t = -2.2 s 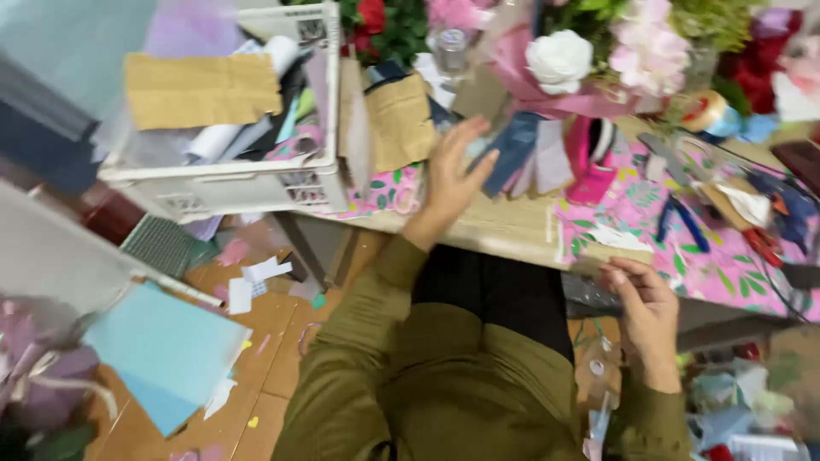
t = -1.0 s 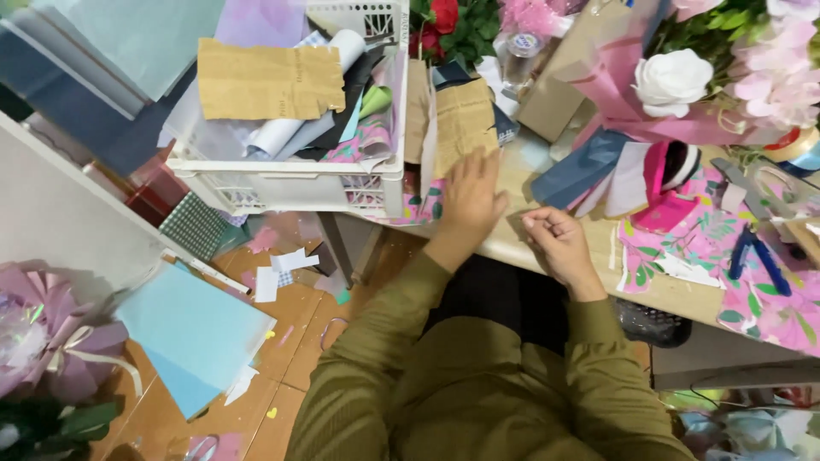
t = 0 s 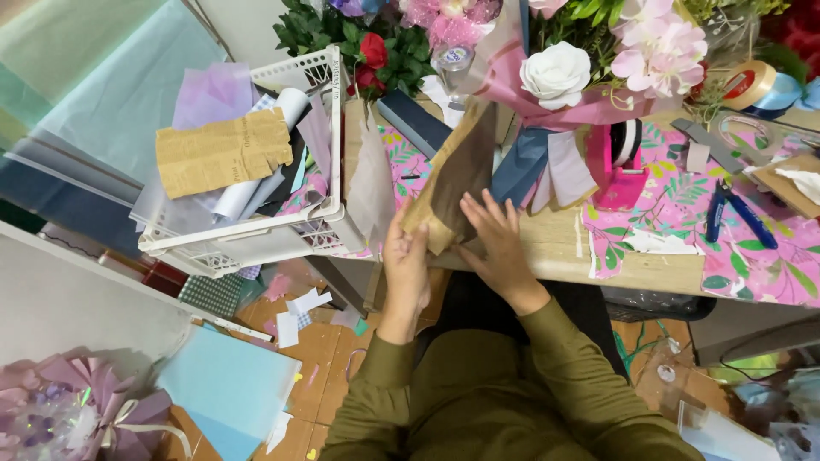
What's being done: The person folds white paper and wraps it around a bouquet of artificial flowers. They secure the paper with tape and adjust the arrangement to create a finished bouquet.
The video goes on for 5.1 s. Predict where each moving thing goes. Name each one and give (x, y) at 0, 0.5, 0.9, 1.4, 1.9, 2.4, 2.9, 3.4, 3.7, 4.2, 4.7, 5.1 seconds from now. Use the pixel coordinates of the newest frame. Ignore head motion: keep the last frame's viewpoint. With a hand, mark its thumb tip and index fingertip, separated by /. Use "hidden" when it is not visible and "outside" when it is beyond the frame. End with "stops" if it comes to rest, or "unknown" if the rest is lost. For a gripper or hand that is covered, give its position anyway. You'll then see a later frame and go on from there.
white translucent paper sheet: (372, 186) (372, 186) (401, 176) (421, 198) (418, 173) (416, 174) (364, 192) (325, 270) (419, 289) (597, 331) (569, 282) (550, 268)
white translucent paper sheet: hidden hidden (405, 166) (435, 185) (421, 164) (423, 170) (360, 185) (319, 256) (427, 278) (621, 331) (665, 279) (744, 172)
dark translucent sheet with black edge: (466, 173) (580, 224) (610, 233) (622, 233) (625, 234) (596, 240) (521, 164) (403, 125) (410, 152) stops
brown printed kraft paper sheet: (436, 186) (402, 183) (427, 181) stops
left hand: (424, 224)/(406, 196) (408, 198)/(404, 167) (453, 214)/(453, 212) (435, 256)/(435, 235) (402, 209)/(413, 187) (426, 223)/(431, 194) (360, 265)/(350, 250) (293, 344)/(294, 337) (388, 354)/(402, 349) (561, 358)/(554, 357) (572, 339)/(542, 282) (521, 319)/(513, 278)
right hand: (452, 247)/(461, 201) (629, 235)/(643, 222) (649, 242)/(674, 219) (656, 243)/(674, 225) (657, 248)/(681, 232) (638, 250)/(662, 237) (546, 215)/(557, 204) (415, 184)/(396, 155) (519, 227)/(463, 223) (627, 378)/(647, 303) (671, 316)/(677, 296) (714, 211)/(725, 205)

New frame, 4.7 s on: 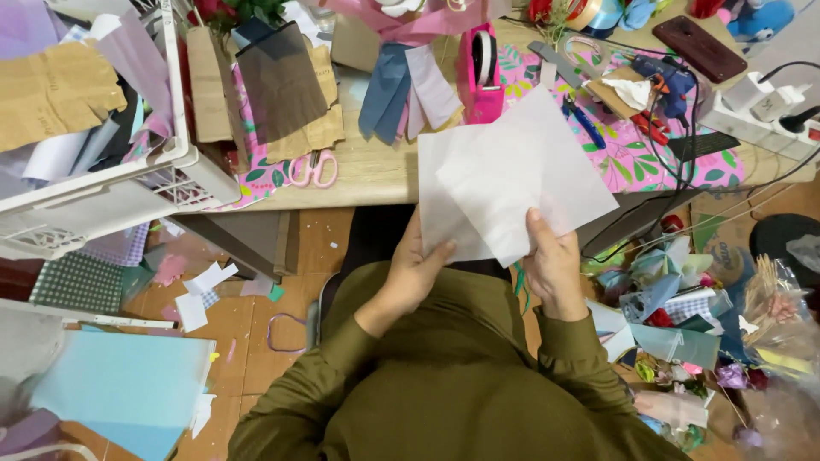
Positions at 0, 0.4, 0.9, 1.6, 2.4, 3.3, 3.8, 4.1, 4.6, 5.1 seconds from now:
white translucent paper sheet: (451, 192) (429, 181) (409, 188) (401, 245) (385, 200) (386, 75) (379, 78) (382, 125) (393, 172) (393, 189)
white translucent paper sheet: (528, 175) (587, 79) (552, 84) stops
left hand: (454, 240)/(425, 194) (408, 230)/(397, 194) (395, 234)/(387, 202) (372, 237)/(373, 224) (344, 178)/(322, 124) (345, 29)/(350, 32) (342, 45)/outside (350, 89)/(332, 12) (343, 142)/(345, 88) (358, 175)/(367, 146)
right hand: (532, 205)/(536, 188) (568, 116)/(577, 112) (551, 91)/(568, 80) (438, 230)/(460, 168) (431, 205)/(443, 162) (426, 83)/(429, 66) (430, 89)/(444, 59) (436, 131)/(453, 97) (454, 171)/(474, 136) (452, 182)/(467, 150)

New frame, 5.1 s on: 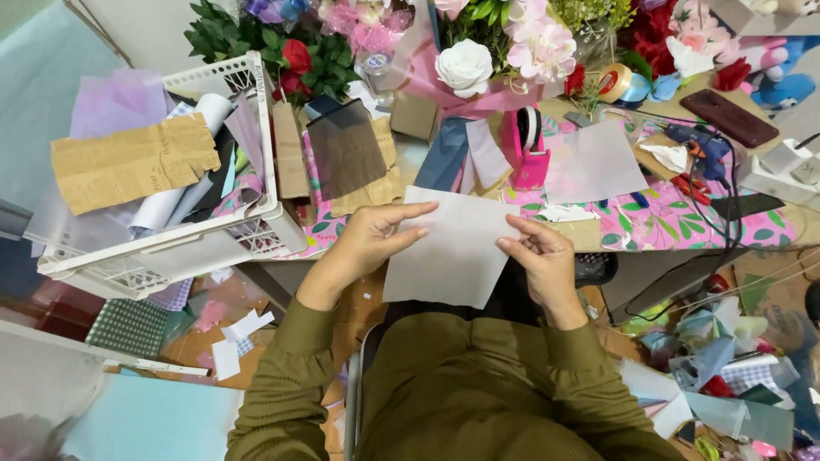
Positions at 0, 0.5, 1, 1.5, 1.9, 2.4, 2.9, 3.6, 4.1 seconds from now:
white translucent paper sheet: (447, 247) (452, 218) (445, 155) (434, 190) (441, 225) (441, 230) (452, 200) (456, 227) (441, 263)
left hand: (419, 235)/(428, 210) (429, 193)/(430, 189) (429, 108)/(432, 109) (436, 136)/(441, 140) (449, 177)/(457, 171) (449, 184)/(454, 180) (409, 213)/(419, 184) (453, 246)/(453, 241) (465, 252)/(465, 242)
right hand: (500, 243)/(515, 213) (499, 206)/(504, 193) (478, 139)/(481, 144) (468, 168)/(456, 153) (467, 202)/(453, 180) (476, 217)/(472, 214) (496, 194)/(496, 194) (467, 248)/(464, 246) (470, 266)/(475, 260)

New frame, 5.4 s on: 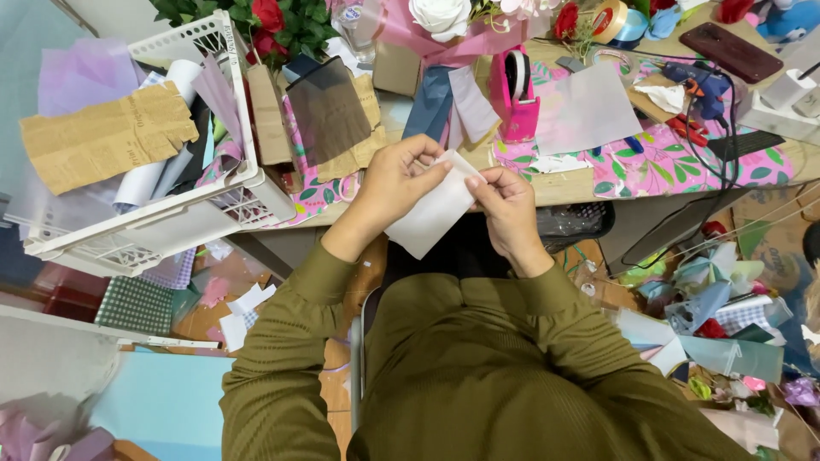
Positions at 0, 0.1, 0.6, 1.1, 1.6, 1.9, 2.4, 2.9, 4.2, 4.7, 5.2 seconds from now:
bouquet of artificial flowers in pink wrap: (451, 38) (451, 38) (451, 38) (451, 38) (451, 38) (451, 38) (451, 38) (451, 38) (478, 29) (494, 62) (497, 49)
white translucent paper sheet: (433, 207) (433, 213) (434, 219) (433, 233) (433, 231) (429, 216) (425, 206) (418, 194) (452, 139) (453, 180) (440, 158)
left hand: (447, 169)/(445, 158) (450, 176)/(444, 166) (451, 194)/(453, 157) (442, 203)/(452, 187) (449, 202)/(458, 168) (444, 176)/(450, 154) (435, 170)/(439, 149) (431, 156)/(430, 143) (479, 106)/(462, 101) (450, 142)/(465, 110) (490, 136)/(473, 82)
right hand: (468, 178)/(471, 180) (468, 179)/(471, 181) (469, 187)/(471, 183) (463, 200)/(465, 189) (465, 200)/(467, 182) (466, 190)/(468, 164) (457, 175)/(457, 161) (451, 161)/(454, 148) (485, 100)/(496, 79) (481, 140)/(486, 125) (476, 114)/(484, 98)

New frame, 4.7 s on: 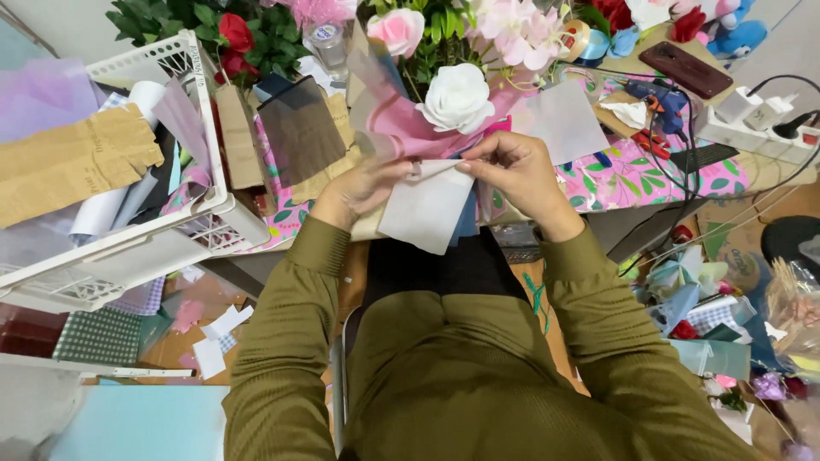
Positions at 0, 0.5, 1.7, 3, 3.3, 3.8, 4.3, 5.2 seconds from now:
bouquet of artificial flowers in pink wrap: (461, 96) (465, 84) (443, 61) (443, 61) (443, 61) (451, 38) (432, 32) (461, 62)
white translucent paper sheet: (427, 207) (413, 185) (389, 213) (385, 210) (386, 203) (404, 148) (398, 144) (407, 158)
left hand: (423, 169)/(436, 137) (461, 165)/(443, 110) (404, 173)/(394, 141) (391, 175)/(387, 175) (393, 167)/(397, 166) (403, 106)/(405, 111) (394, 100)/(398, 95) (411, 119)/(420, 115)
right hand: (453, 169)/(457, 154) (447, 142)/(455, 127) (424, 188)/(424, 174) (417, 177)/(413, 166) (418, 164)/(417, 162) (456, 94)/(493, 39) (448, 102)/(462, 67) (446, 125)/(479, 87)

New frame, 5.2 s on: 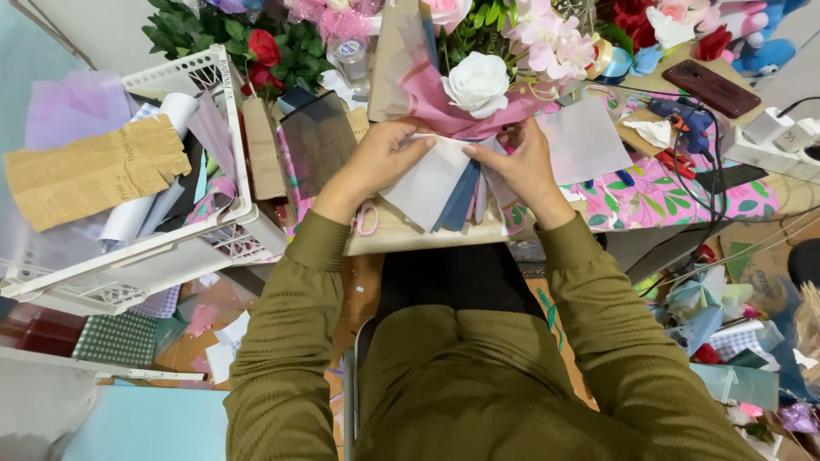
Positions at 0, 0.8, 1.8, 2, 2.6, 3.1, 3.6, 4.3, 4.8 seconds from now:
bouquet of artificial flowers in pink wrap: (484, 92) (511, 102) (544, 147) (565, 169) (583, 187) (547, 185) (519, 185) (339, 165) (486, 174)
white translucent paper sheet: (425, 181) (440, 175) (452, 223) (479, 228) (499, 207) (478, 224) (448, 259) (340, 270) (403, 243)
left hand: (431, 144)/(440, 139) (454, 139)/(462, 120) (470, 180)/(459, 171) (486, 208)/(484, 195) (518, 220)/(505, 183) (498, 230)/(479, 201) (481, 244)/(461, 212) (350, 236)/(328, 213) (432, 238)/(416, 201)
right hand: (466, 149)/(500, 112) (464, 154)/(499, 110) (488, 199)/(499, 156) (501, 213)/(512, 174) (512, 208)/(523, 194) (527, 216)/(520, 192) (497, 237)/(501, 209) (514, 156)/(527, 142) (529, 167)/(534, 161)

